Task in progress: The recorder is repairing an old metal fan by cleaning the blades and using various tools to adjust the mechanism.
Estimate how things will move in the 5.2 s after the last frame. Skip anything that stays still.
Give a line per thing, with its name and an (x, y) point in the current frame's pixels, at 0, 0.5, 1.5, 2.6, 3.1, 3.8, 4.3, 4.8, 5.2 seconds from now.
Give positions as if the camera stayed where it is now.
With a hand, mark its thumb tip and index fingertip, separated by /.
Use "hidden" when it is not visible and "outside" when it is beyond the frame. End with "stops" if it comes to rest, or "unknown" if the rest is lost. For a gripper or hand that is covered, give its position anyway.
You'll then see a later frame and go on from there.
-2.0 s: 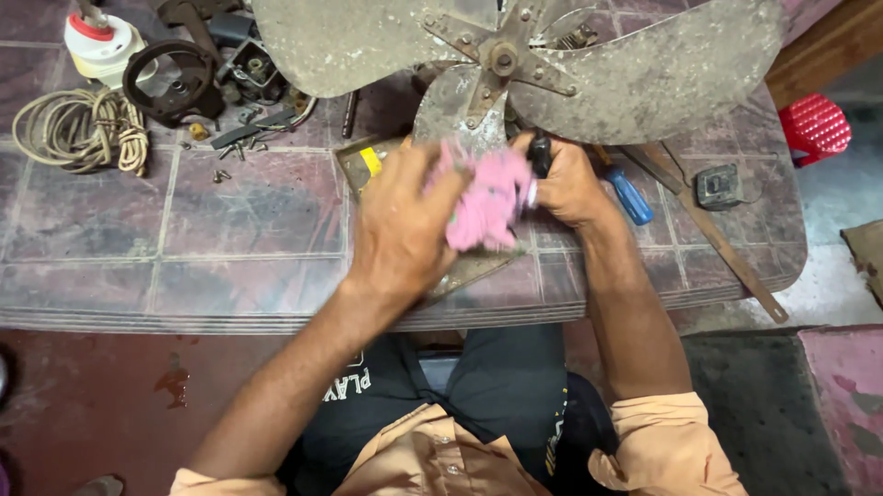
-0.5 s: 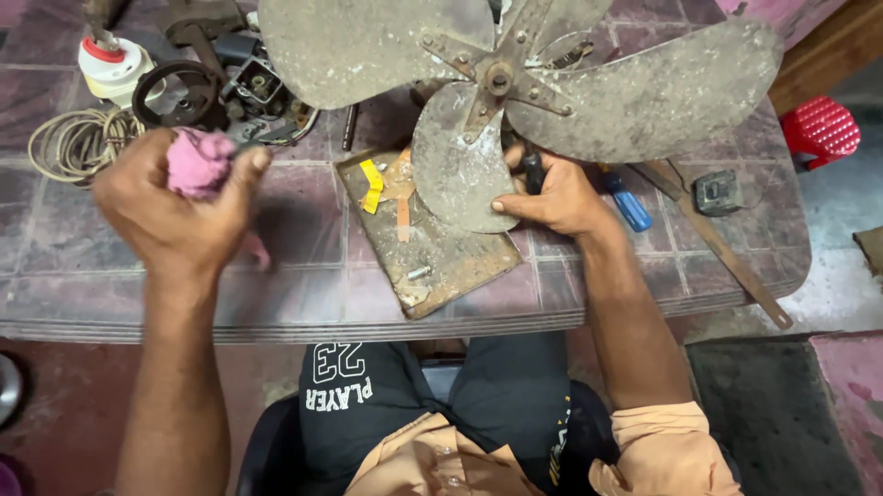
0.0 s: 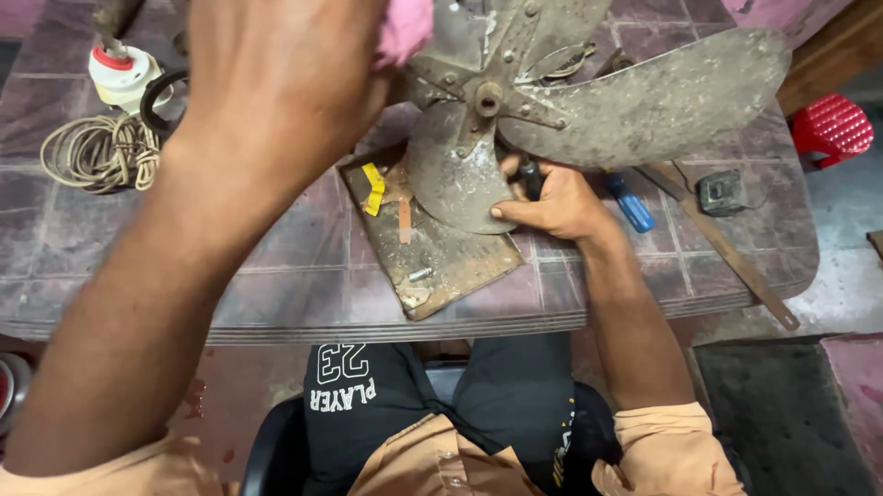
four-bladed metal fan propeller: (487, 99) (456, 99) (439, 98) (425, 92) (433, 98) (427, 94) (426, 90) (426, 91) (430, 101)
pink cloth rag: (403, 30) (346, 26) (345, 191) (348, 203) stops
black-handled flat screwdriver: (528, 172) (546, 173) (645, 103) (507, 192) (510, 190) (497, 206) (497, 215) (547, 201) (542, 187)
left hand: (330, 37)/(356, 6) (328, 48)/(321, 17) (373, 168)/(363, 129) (372, 178)/(357, 137) stops
right hand: (496, 214)/(505, 181) (509, 198)/(525, 167) (575, 124)/(597, 125) (521, 207)/(511, 190) (521, 203)/(513, 187) (528, 218)/(516, 202) (528, 221)/(516, 207) (573, 213)/(565, 195) (550, 105)/(587, 30)

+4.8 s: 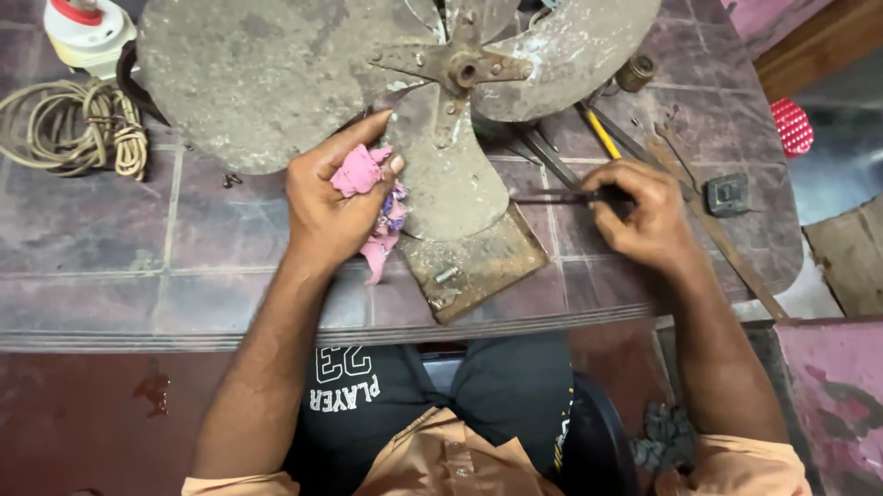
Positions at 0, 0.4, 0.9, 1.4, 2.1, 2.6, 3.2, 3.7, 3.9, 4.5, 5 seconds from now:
four-bladed metal fan propeller: (466, 72) (471, 84) (448, 43) (446, 41) (447, 49) (446, 51) (453, 47) (446, 59) (455, 42) (547, 31) (592, 162)
pink cloth rag: (373, 193) (371, 198) (291, 186) (447, 119) (459, 178) (493, 227) (480, 170) (470, 141) (513, 228) (426, 170) (572, 155)
black-handled flat screwdriver: (577, 197) (595, 188) stops
left hand: (399, 165)/(386, 119) (398, 171)/(385, 123) (313, 154)/(259, 127) (446, 177)/(467, 104) (436, 209)/(457, 158) (474, 255)/(491, 225) (474, 201)/(492, 163) (461, 176)/(480, 132) (504, 253)/(513, 228) (432, 220)/(440, 169) (552, 194)/(581, 155)
right hand: (596, 209)/(591, 190) (602, 98)/(640, 20) (608, 93)/(598, 59) (603, 96)/(599, 63) (602, 101)/(598, 62) (599, 102)/(597, 64) (601, 102)/(601, 62) (594, 111)/(594, 72) (606, 97)/(600, 62) (697, 82)/(699, 28) (823, 120)/(823, 54)

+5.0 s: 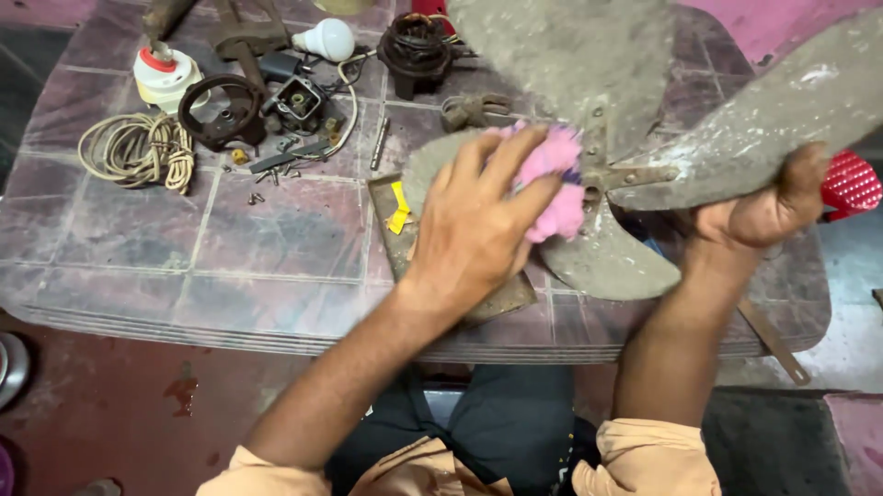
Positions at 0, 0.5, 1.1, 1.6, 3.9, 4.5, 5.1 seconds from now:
four-bladed metal fan propeller: (590, 193) (588, 184) (576, 188) (568, 185) (561, 190) (574, 165) (604, 179)
pink cloth rag: (549, 179) (549, 196) (508, 179) (451, 219) (483, 206) (519, 182) (471, 165)
left hand: (533, 214)/(555, 178) (541, 234)/(561, 200) (496, 211)/(507, 176) (438, 247)/(451, 211) (468, 232)/(493, 205) (503, 216)/(523, 185) (466, 201)/(480, 163)
right hand: (813, 155)/(811, 94) (819, 148)/(796, 116) (794, 142)/(781, 107) (776, 146)/(773, 100) outside outside outside

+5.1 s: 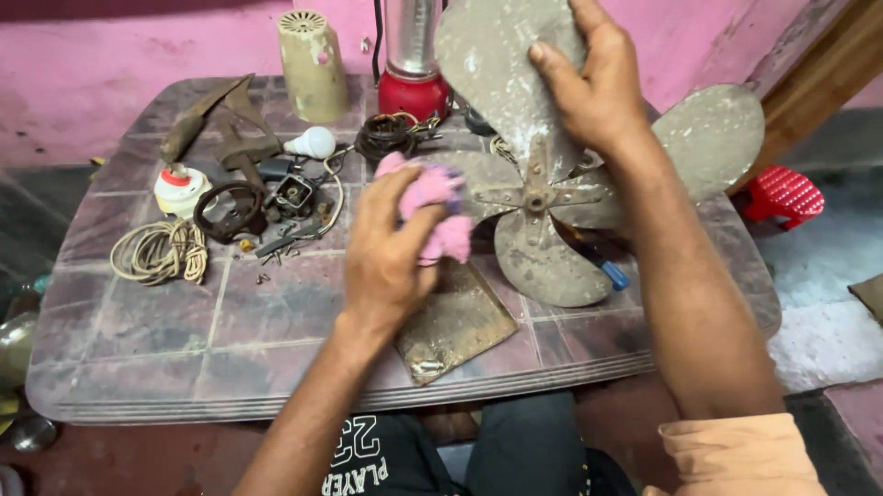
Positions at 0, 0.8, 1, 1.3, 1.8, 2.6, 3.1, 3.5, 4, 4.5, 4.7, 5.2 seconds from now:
four-bladed metal fan propeller: (537, 203) (513, 200) (526, 201) (564, 188) (566, 200) (505, 163) (520, 167) (495, 190) (504, 172) (508, 177) (519, 187) (462, 223)
pink cloth rag: (432, 209) (372, 242) (432, 235) (402, 250) (329, 173) (303, 225) (306, 241) (396, 222) (426, 246) (453, 240) (442, 263) (449, 291)
left hand: (434, 238)/(437, 205) (381, 267)/(380, 236) (433, 262)/(436, 241) (400, 271)/(407, 244) (386, 208)/(315, 147) (345, 221)/(319, 198) (337, 244)/(314, 227) (399, 250)/(380, 214) (424, 263)/(431, 247) (454, 263)/(458, 242) (440, 289)/(445, 261) (419, 270)/(455, 261)
right hand: (534, 50)/outside (494, 53)/outside (510, 55)/outside (576, 38)/outside (463, 145)/(420, 74) (623, 161)/(637, 167) (543, 202)/(553, 193) (544, 216)/(578, 202) (547, 208)/(578, 196) (549, 211)/(582, 202) (559, 209)/(588, 201) (530, 219)/(539, 213)

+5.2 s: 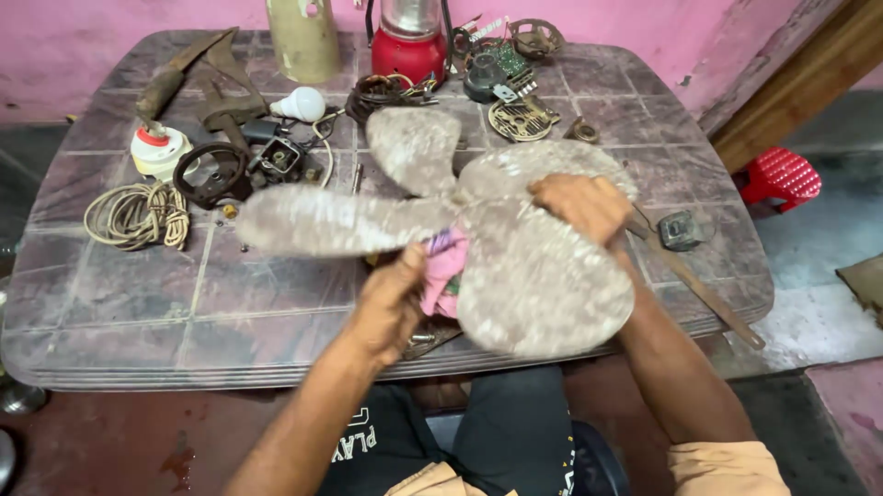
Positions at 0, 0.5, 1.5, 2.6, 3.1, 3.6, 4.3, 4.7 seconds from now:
four-bladed metal fan propeller: (458, 201) (427, 202) (498, 144) (501, 150) (547, 112) (507, 159) (503, 175) (511, 170)
pink cloth rag: (441, 271) (423, 260) (406, 233) (460, 202) (315, 209) (475, 199) (309, 152) (357, 168)
left hand: (412, 249)/(449, 241) (458, 286)/(469, 266) (401, 251)/(384, 209) (449, 237)/(462, 215) (320, 240)/(324, 203) (470, 232)/(475, 217) (311, 175)/(313, 139) (357, 190)/(366, 159)
right hand: (529, 201)/(539, 195) (560, 200)/(660, 163) (559, 227)/(551, 219) (570, 229)/(559, 224) (693, 175)/(678, 164) (633, 192)/(580, 125) (643, 208)/(580, 133) (665, 205)/(604, 139)

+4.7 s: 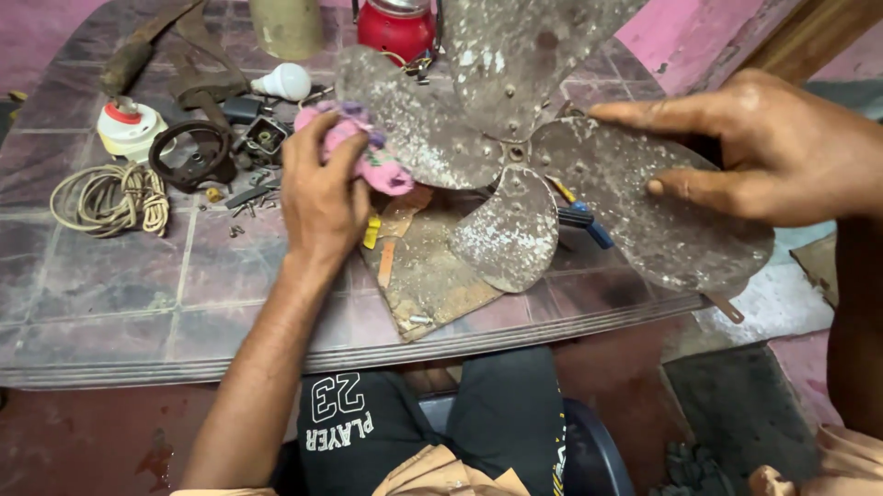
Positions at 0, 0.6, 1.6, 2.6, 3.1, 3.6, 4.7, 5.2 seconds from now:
four-bladed metal fan propeller: (516, 153) (515, 154) (523, 153) (528, 152) (518, 152) (550, 90) (535, 171) (506, 150)
pink cloth rag: (356, 149) (411, 164) (397, 163) (444, 165) (494, 209) (430, 230) (432, 263) (331, 215)
left hand: (355, 172)/(366, 139) (406, 190)/(405, 145) (398, 184)/(404, 147) (451, 202)/(461, 156) (482, 241)/(495, 194) (423, 250)/(428, 213) (417, 260)/(439, 233) (320, 228)/(285, 187)
right hand: (669, 189)/(610, 123) (652, 193)/(599, 116) (653, 196)/(600, 120) (674, 195)/(623, 125) (660, 194)/(624, 127) (660, 176)/(663, 108) (632, 176)/(654, 152) (607, 168)/(617, 138)

